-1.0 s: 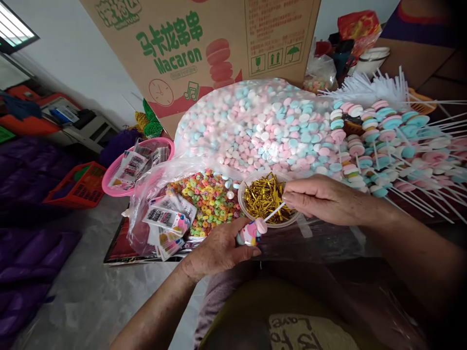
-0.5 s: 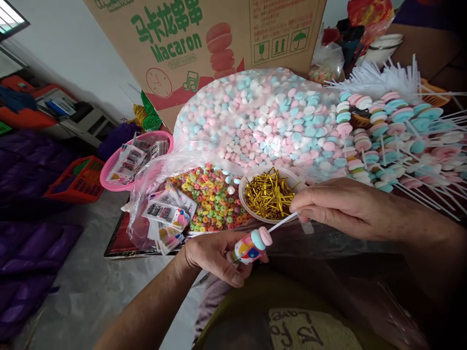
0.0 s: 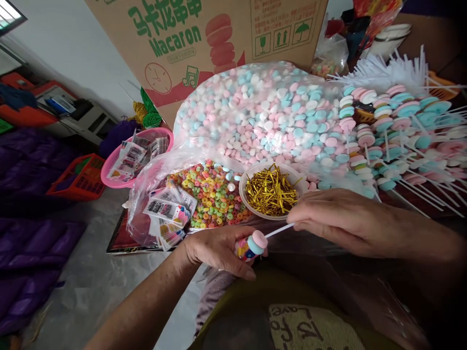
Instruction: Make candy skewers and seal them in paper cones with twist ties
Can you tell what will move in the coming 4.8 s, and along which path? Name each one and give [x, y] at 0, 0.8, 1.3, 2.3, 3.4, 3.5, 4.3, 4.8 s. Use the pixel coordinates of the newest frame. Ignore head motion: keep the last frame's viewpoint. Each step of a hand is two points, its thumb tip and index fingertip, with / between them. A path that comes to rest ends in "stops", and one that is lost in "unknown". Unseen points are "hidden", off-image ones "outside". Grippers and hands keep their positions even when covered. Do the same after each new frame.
pink and blue candy skewer: [252, 246] [242, 253] [246, 239] [234, 230] hidden hidden [221, 250] [223, 225]
clear printed candy wrapper: [245, 250] [231, 266] [233, 250] [237, 224] hidden hidden [220, 257] [223, 234]
left hand: [255, 285]/[262, 257] [264, 270]/[275, 217] unknown
right hand: [301, 224]/[303, 235] [277, 219]/[287, 232] [267, 213]/[287, 224] [237, 235]/[252, 242] unknown

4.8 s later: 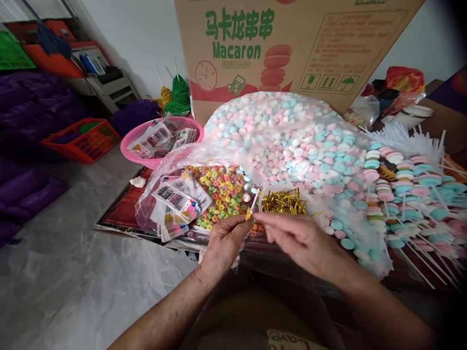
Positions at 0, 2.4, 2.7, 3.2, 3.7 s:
pink and blue candy skewer: [242, 233] [328, 270] hidden hidden hidden
clear printed candy wrapper: [239, 243] [332, 267] hidden hidden hidden
left hand: [251, 224]/[254, 228] [305, 304]/[295, 307] [261, 266]/[259, 277] [199, 234]/[197, 241] [169, 215]/[172, 210]
right hand: [270, 223]/[254, 210] [315, 282]/[302, 264] unknown

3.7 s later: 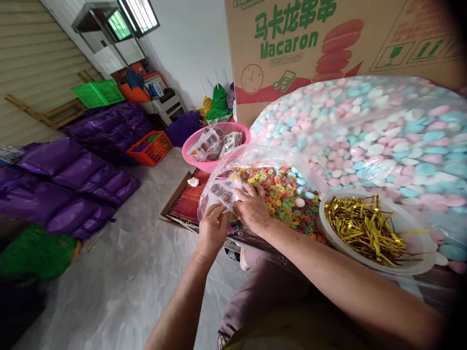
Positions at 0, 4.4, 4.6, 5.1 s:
pink and blue candy skewer: hidden [393, 283] [385, 280] [364, 273]
clear printed candy wrapper: [225, 194] [354, 274] [352, 273] [348, 270]
left hand: [225, 213]/[227, 208] [359, 289]/[363, 229] [393, 321]/[381, 241] [343, 294]/[341, 268]
right hand: [238, 206]/[237, 209] [465, 302]/outside [398, 296]/[416, 310] [410, 278]/[450, 303]

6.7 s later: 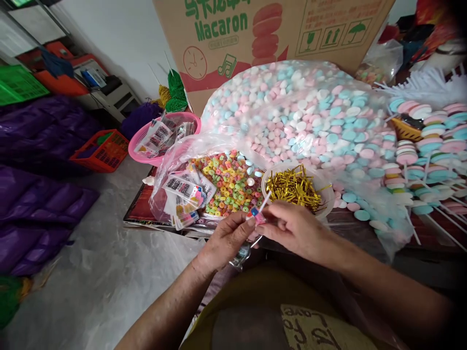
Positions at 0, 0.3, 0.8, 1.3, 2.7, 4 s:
pink and blue candy skewer: [247, 241] [236, 241] [245, 236] hidden [206, 243] [218, 255]
clear printed candy wrapper: [245, 245] [235, 245] [245, 236] [215, 295] [207, 245] [217, 258]
left hand: [254, 219]/[254, 230] [245, 218]/[244, 230] [256, 239]/[261, 251] [253, 265]/[249, 283] [208, 219]/[209, 222] [221, 226]/[221, 226]
right hand: [265, 215]/[275, 222] [284, 193]/[287, 201] [247, 227]/[253, 236] [256, 256]/[254, 255] [232, 192]/[228, 194] [222, 224]/[237, 237]

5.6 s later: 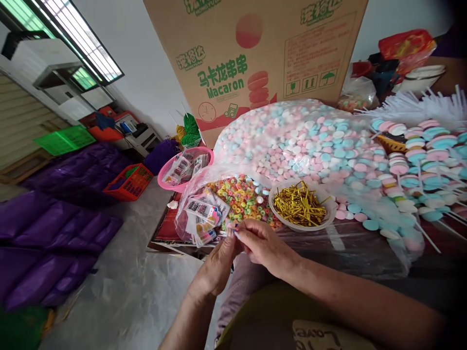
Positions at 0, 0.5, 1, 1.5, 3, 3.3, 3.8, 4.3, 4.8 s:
pink and blue candy skewer: [231, 236] [224, 203] outside hidden hidden hidden hidden hidden hidden
clear printed candy wrapper: [231, 236] [224, 203] outside hidden hidden hidden hidden hidden hidden
pink, white and orange candy skewer: [398, 163] [398, 163] [398, 163] [398, 163] [398, 163] [398, 163] [404, 167] [359, 180] [326, 219]
clear printed candy wrapper: [202, 210] [202, 210] [202, 210] [202, 210] [227, 205] [273, 222] [297, 208] [287, 205] [288, 227]
right hand: [236, 228]/[248, 240] [255, 235]/[269, 249] outside [314, 256]/[303, 240] [231, 197]/[232, 201] [282, 211]/[293, 225] [398, 169]/[401, 182] [415, 186]/[401, 189] [370, 204]/[348, 209]

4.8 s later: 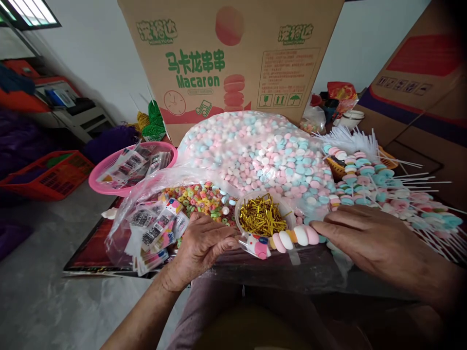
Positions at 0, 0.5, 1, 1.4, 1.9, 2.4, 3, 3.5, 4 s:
pink, white and orange candy skewer: [288, 238] [267, 255] [259, 267] [260, 292] [258, 282] [258, 279] [253, 293] [250, 284] [247, 277]
clear printed candy wrapper: [252, 245] [250, 263] [246, 277] [238, 309] [233, 287] [230, 282] [229, 294] [233, 287] [236, 280]
left hand: [235, 243]/[240, 234] [272, 282]/[266, 278] [257, 297]/[251, 243] [252, 340]/[251, 272] [223, 286]/[219, 287] [242, 298]/[228, 281] [252, 332]/[234, 306] [264, 306]/[262, 267] [243, 306]/[239, 294]
right hand: [332, 231]/[311, 232] [296, 243]/[291, 253] [289, 265]/[292, 269] [290, 280]/[293, 292] [296, 279]/[292, 288] [292, 278]/[290, 289] [285, 299]/[272, 295] [267, 294]/[260, 297] [273, 268]/[277, 280]

